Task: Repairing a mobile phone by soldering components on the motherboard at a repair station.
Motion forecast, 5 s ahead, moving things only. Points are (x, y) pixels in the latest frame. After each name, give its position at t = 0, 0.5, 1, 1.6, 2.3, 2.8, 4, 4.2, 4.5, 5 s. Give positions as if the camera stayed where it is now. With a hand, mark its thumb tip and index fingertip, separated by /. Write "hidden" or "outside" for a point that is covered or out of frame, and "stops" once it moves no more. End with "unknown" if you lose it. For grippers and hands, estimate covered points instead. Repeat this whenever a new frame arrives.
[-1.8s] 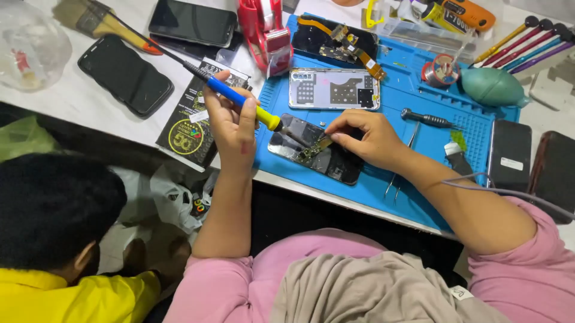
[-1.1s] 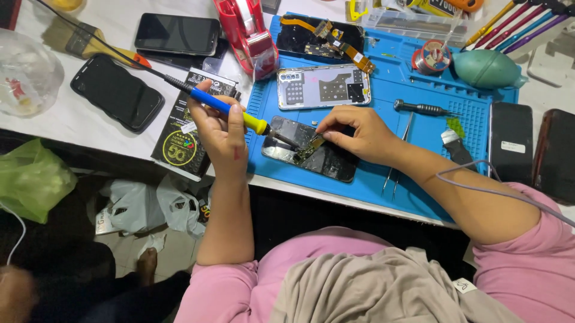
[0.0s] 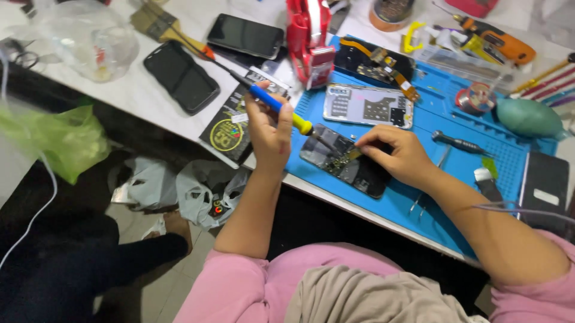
small narrow circuit board: (345, 159) (345, 157) (345, 157) (343, 159) (347, 151) (345, 152) (346, 146) (346, 145) (347, 147) (347, 154)

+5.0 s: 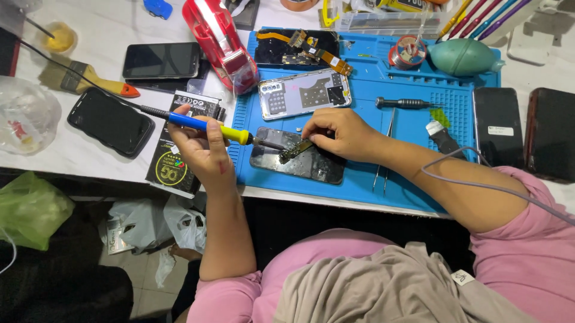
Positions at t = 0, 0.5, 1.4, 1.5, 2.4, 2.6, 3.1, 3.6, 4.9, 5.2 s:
left hand: (208, 122)/(185, 108) (210, 121)/(186, 107) (213, 120)/(190, 105) (215, 122)/(191, 106) (219, 121)/(197, 106) (216, 122)/(192, 107) (215, 121)/(190, 107) (221, 120)/(197, 106) (219, 120)/(194, 106) (215, 121)/(190, 106)

